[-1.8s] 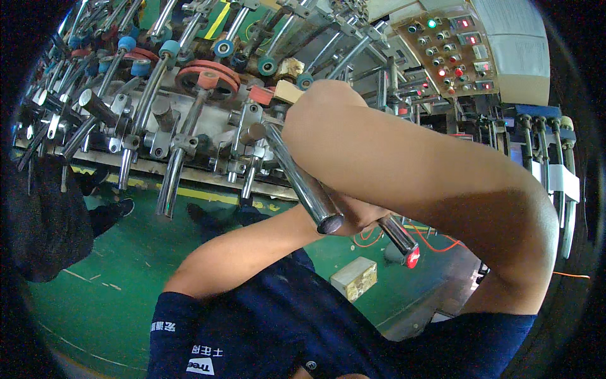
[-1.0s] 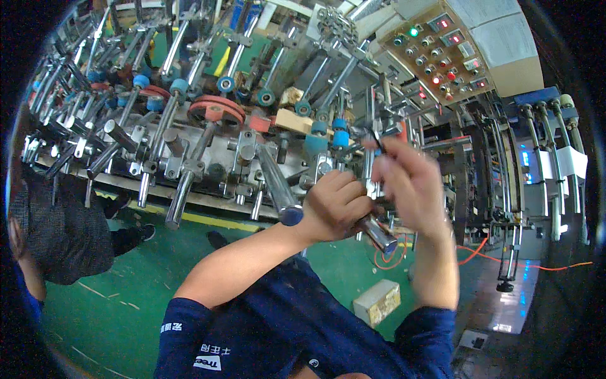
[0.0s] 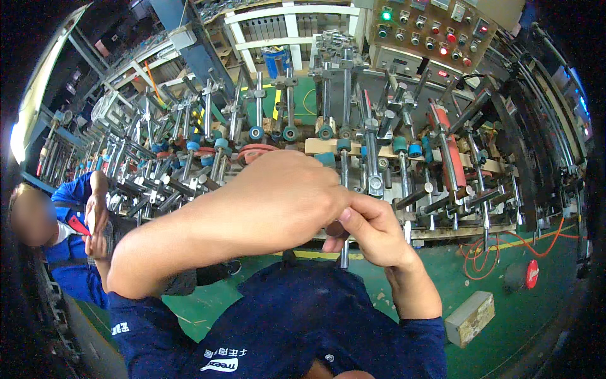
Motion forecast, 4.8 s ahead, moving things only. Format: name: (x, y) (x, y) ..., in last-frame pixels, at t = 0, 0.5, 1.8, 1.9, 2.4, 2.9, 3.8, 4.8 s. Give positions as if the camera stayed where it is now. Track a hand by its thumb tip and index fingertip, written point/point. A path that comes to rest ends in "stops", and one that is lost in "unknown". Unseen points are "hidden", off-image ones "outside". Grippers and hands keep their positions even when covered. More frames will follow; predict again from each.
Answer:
black L-shaped hex key: (284, 142) (249, 102) (313, 150) (314, 151) (298, 139) (301, 135) (291, 164) (287, 170)
chrome rod with clamp block and teal roller: (336, 228) (321, 201) (324, 198) (326, 197) (324, 197) (323, 196) (323, 183) (326, 189)
left hand: (324, 211)/(336, 197) (266, 127)/(266, 133) (301, 175)/(304, 169) (302, 177)/(305, 170) (305, 176)/(303, 176) (304, 174)/(306, 173) (284, 143)/(284, 142) (286, 158)/(291, 152)
right hand: (340, 210)/(322, 212) (323, 239)/(324, 220) (343, 227)/(345, 217) (344, 228)/(346, 218) (342, 228)/(345, 219) (337, 229)/(340, 220) (305, 226)/(327, 232) (299, 219)/(313, 232)

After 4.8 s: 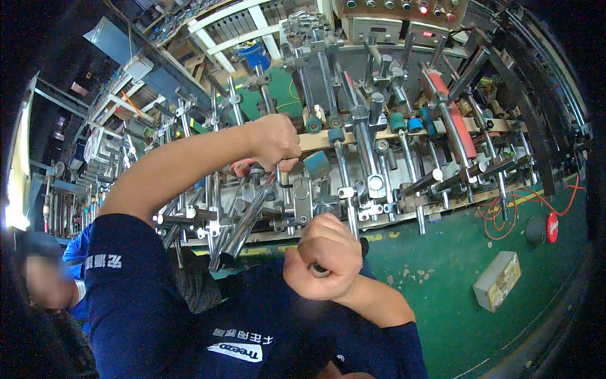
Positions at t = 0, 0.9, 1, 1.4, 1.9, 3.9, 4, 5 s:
black L-shaped hex key: (279, 174) (295, 177) (293, 176) (292, 176) (295, 175) (287, 172) (288, 160) (282, 161)
chrome rod with clamp block and teal roller: (316, 208) (306, 203) (305, 202) (303, 203) (302, 202) (309, 207) (307, 206) (304, 209)
left hand: (275, 163)/(278, 154) (297, 170)/(290, 158) (296, 170)/(290, 159) (296, 178)/(292, 159) (307, 159)/(293, 152) (299, 165)/(291, 151) (298, 157)/(298, 138) (303, 282)/(297, 265)
right hand: (292, 248)/(310, 261) (300, 241)/(310, 252) (299, 241)/(310, 251) (299, 246)/(311, 254) (305, 249)/(314, 256) (285, 253)/(306, 264) (285, 251)/(303, 264) (275, 264)/(293, 267)

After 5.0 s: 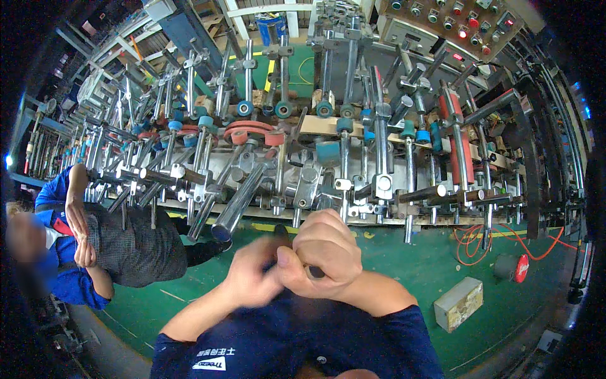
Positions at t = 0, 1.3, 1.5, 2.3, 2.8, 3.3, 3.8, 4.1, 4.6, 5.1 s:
chrome rod with clamp block and teal roller: (320, 197) (329, 193) (330, 193) (330, 188) (328, 192) (331, 189) (329, 189) (328, 190) (332, 199) (337, 200)
left hand: (289, 271)/(285, 251) (324, 189)/(329, 176) (325, 190)/(331, 175) (325, 194)/(330, 177) (319, 194)/(330, 180) (322, 197)/(328, 178) (315, 197)/(326, 179) (315, 202)/(326, 179) (326, 208)/(330, 176) (334, 207)/(338, 186)
right hand: (276, 250)/(296, 256) (329, 222)/(332, 226) (327, 222)/(331, 227) (329, 217)/(331, 220) (310, 218)/(316, 224) (315, 223)/(322, 230) (308, 225)/(318, 232) (309, 227)/(318, 232) (316, 230)/(325, 238) (320, 227)/(329, 235)

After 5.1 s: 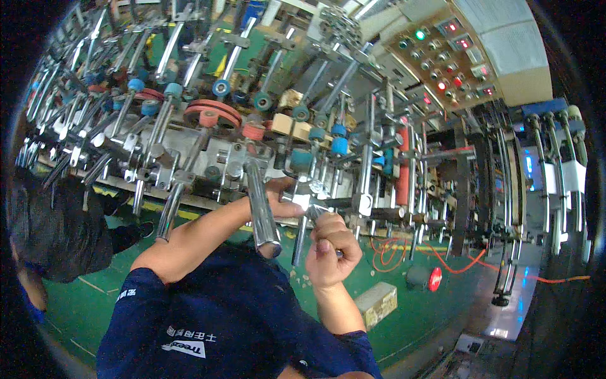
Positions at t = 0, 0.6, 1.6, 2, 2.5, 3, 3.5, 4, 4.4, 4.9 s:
black L-shaped hex key: (289, 149) (289, 149) (289, 149) (289, 149) (285, 152) (288, 153) (296, 174) (288, 157) stops
left hand: (303, 213)/(300, 191) (288, 199)/(297, 183) (293, 205)/(297, 187) (302, 205)/(300, 176) (301, 205)/(302, 179) (301, 215)/(306, 186) (304, 208)/(307, 186) (302, 213)/(307, 184) (296, 201)/(296, 182) (299, 210)/(304, 187)
right hand: (319, 238)/(323, 245) (306, 241)/(316, 247) (322, 241)/(325, 242) (370, 195)/(354, 181) (281, 95)/(283, 107) (297, 85)/(304, 99) (302, 89)/(306, 96) (300, 97)/(299, 94) (302, 93)/(298, 90) (296, 86)/(299, 100)

